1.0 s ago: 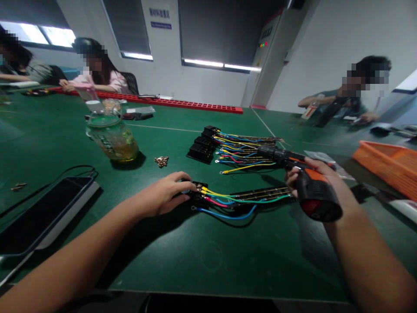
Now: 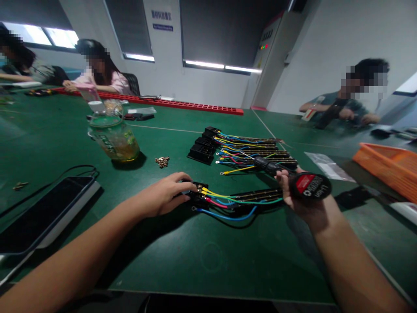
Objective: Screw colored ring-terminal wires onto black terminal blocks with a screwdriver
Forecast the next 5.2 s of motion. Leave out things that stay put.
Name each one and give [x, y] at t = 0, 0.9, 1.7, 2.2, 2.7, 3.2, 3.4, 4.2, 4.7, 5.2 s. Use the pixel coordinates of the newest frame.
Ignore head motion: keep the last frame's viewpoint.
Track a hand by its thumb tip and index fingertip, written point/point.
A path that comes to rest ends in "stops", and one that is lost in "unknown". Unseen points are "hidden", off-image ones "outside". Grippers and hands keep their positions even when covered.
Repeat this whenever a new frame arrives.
black and orange cordless screwdriver: [295, 177] [293, 177] [288, 187] stops
blue ring-terminal wire: [229, 218] [229, 218] [229, 218] [229, 218] [229, 218] [229, 218] [229, 218] [237, 219] stops
left hand: [187, 195]/[197, 192] [187, 196]/[197, 193] [187, 195]/[197, 193] [187, 195]/[197, 193] [187, 195]/[197, 193] [187, 196]/[197, 192] [189, 198]/[197, 193] [191, 193]/[197, 192] [192, 191]/[195, 188] [189, 188]/[192, 185]
right hand: [293, 172]/[284, 168] [293, 173]/[280, 167] [310, 194]/[283, 186] [292, 211]/[292, 196] [303, 194]/[317, 174] [239, 208]/[254, 176] [220, 222]/[220, 201] [201, 244]/[195, 237] [198, 246]/[197, 234] [198, 248]/[198, 235]

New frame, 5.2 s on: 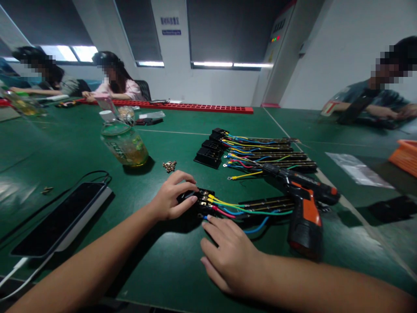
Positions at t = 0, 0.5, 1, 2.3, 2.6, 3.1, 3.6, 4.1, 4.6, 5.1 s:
left hand: [194, 196]/[198, 193] [187, 187]/[190, 184] [180, 179]/[180, 155] [177, 172]/[163, 163] [174, 171]/[158, 167] [175, 172]/[161, 170] [161, 172]/[159, 175] [161, 174]/[159, 179] [168, 178]/[163, 181] [172, 179]/[167, 182]
right hand: [203, 261]/[204, 247] [202, 262]/[204, 247] [202, 263]/[204, 249] [202, 264]/[202, 247] [202, 263]/[202, 247] [203, 263]/[202, 247] [203, 262]/[205, 250] [204, 258]/[207, 249] [204, 257]/[205, 246] [209, 248]/[204, 241]

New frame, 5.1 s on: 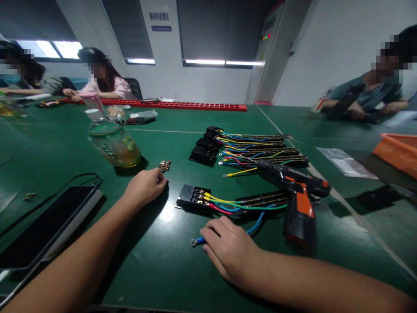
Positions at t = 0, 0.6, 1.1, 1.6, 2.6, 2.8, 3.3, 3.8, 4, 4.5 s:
blue ring-terminal wire: [250, 231] [252, 230] [205, 234] [213, 215] [214, 208] [214, 207] stops
small brass screw: hidden [170, 177] [176, 177] [181, 179] [191, 187] [193, 188] [197, 195] [198, 197] stops
left hand: [166, 179]/[161, 183] [171, 177]/[169, 179] [175, 174]/[173, 174] [182, 178]/[179, 177] [186, 188]/[192, 184] [189, 190]/[194, 187] [192, 194]/[198, 192] [194, 196]/[201, 194] [194, 196]/[202, 195] [196, 199]/[200, 198]
right hand: [207, 246]/[202, 240] [208, 245]/[208, 247] [209, 234]/[213, 242] [217, 221]/[223, 227] [225, 216]/[226, 226] [224, 215]/[224, 222] [226, 212]/[224, 222] [225, 211]/[225, 223] stops

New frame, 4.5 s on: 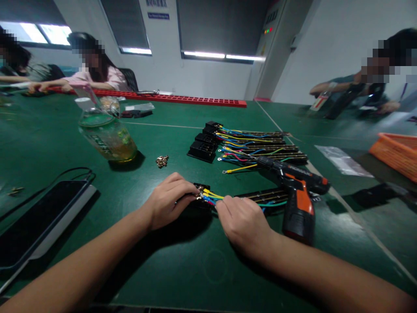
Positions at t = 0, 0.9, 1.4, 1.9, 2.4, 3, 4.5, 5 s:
right hand: [223, 206]/[222, 217] [223, 206]/[222, 217] [223, 206]/[222, 215] [218, 207]/[215, 212] [220, 205]/[216, 213] [220, 203]/[217, 211] stops

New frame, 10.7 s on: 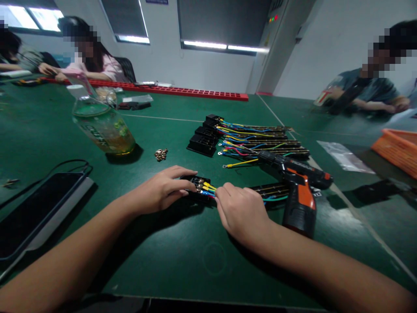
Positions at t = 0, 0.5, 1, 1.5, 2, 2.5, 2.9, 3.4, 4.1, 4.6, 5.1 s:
blue ring-terminal wire: [210, 194] [211, 194] [210, 194] [209, 194] [208, 194] [209, 195] [208, 194] [214, 197] [235, 211] stops
right hand: [219, 197]/[220, 200] [221, 198]/[221, 202] [221, 200]/[220, 203] [218, 201]/[220, 204] [222, 199]/[220, 205] [223, 199]/[222, 208] [222, 200]/[221, 206] [225, 203]/[227, 204] [271, 183]/[272, 184] [295, 186]/[310, 185] unknown

